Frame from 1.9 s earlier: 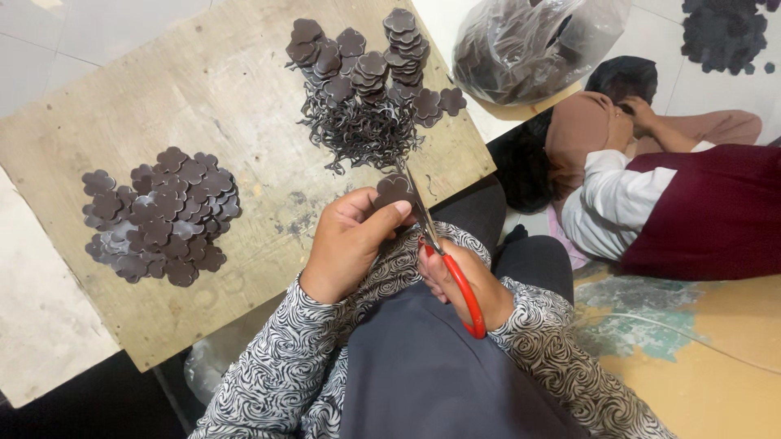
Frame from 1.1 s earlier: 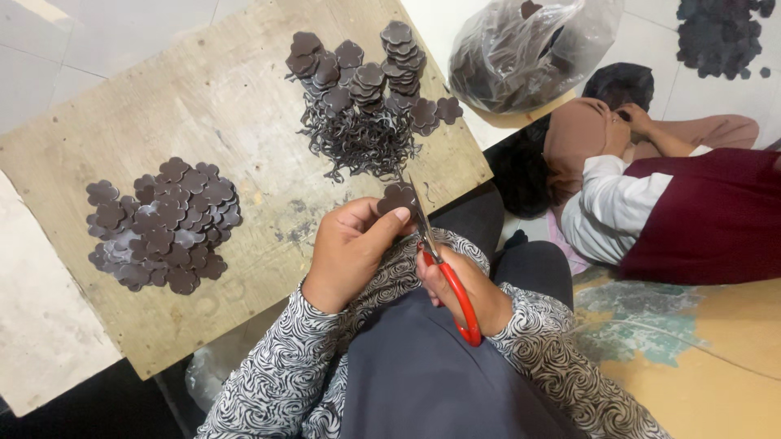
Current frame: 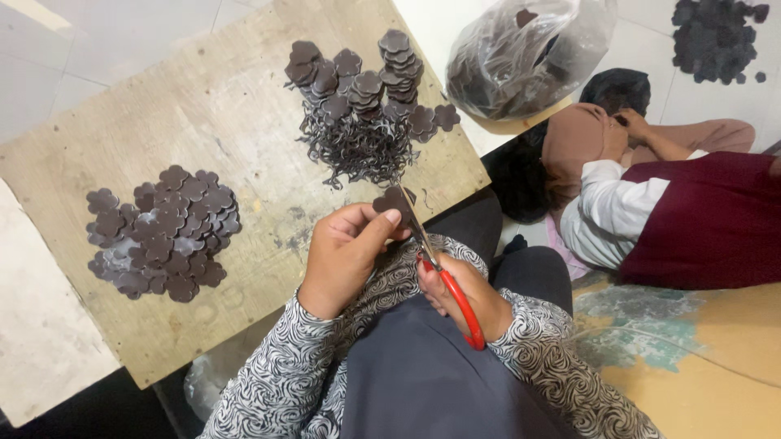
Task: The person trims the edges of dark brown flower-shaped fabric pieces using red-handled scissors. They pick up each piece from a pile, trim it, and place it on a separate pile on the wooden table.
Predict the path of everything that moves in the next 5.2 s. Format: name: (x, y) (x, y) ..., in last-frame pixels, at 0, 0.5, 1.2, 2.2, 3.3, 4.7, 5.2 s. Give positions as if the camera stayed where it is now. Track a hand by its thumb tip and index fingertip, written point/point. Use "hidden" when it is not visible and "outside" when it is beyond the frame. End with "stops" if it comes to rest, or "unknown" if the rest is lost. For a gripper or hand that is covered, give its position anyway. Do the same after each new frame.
dark brown flower-shaped fabric piece: (394, 205) (401, 208) (399, 208) (406, 220) stops
left hand: (391, 216)/(399, 226) (397, 221)/(402, 230) (395, 220)/(396, 215) (409, 228)/(409, 227) (410, 230)/(410, 230) (406, 223)/(410, 223) (408, 230)/(410, 228)
right hand: (426, 271)/(427, 290) (431, 275)/(427, 288) (425, 276)/(423, 287) (431, 284)/(414, 283) (434, 285)/(421, 284) (432, 288)/(413, 270) (435, 290)/(412, 277)

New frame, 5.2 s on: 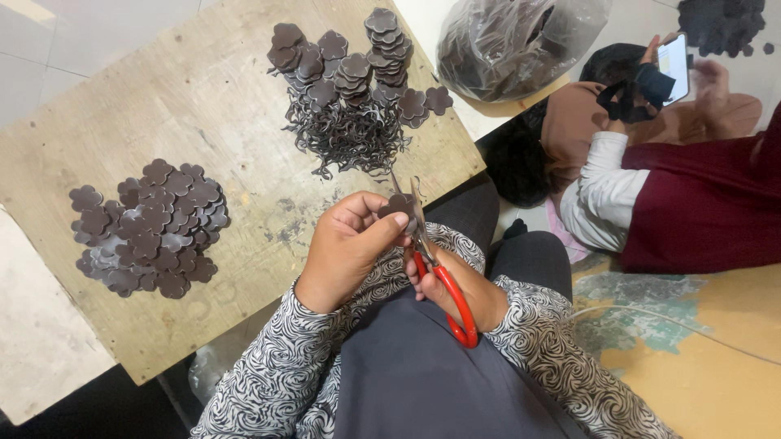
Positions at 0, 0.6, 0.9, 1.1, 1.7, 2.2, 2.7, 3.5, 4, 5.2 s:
right hand: (425, 279)/(403, 266) (422, 278)/(408, 272) (422, 279)/(410, 276) (422, 279)/(410, 276) (434, 279)/(407, 273) (432, 283)/(417, 280) (432, 282)/(420, 277) (431, 282)/(418, 279) (438, 288)/(412, 277) (428, 271)/(420, 278)

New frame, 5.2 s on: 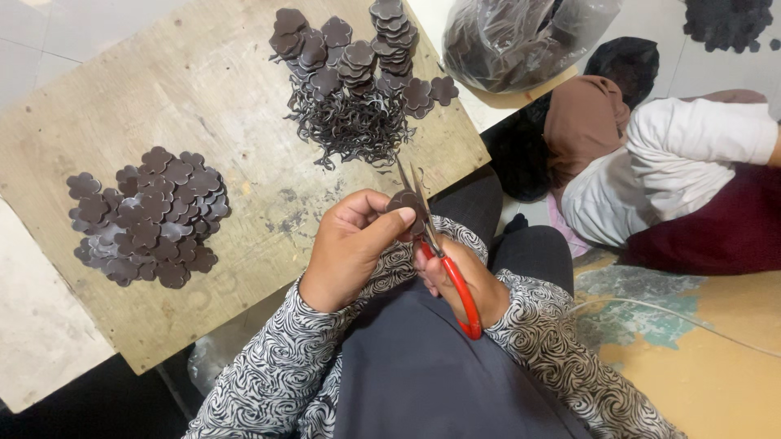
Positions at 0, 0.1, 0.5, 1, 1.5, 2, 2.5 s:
dark brown flower-shaped fabric piece: (406, 211) (406, 210) (399, 206) (392, 203) (386, 202) stops
left hand: (403, 214)/(404, 216) (403, 213)/(403, 215) (395, 210)/(396, 210) (385, 205)/(389, 205) (379, 198)/(380, 200) stops

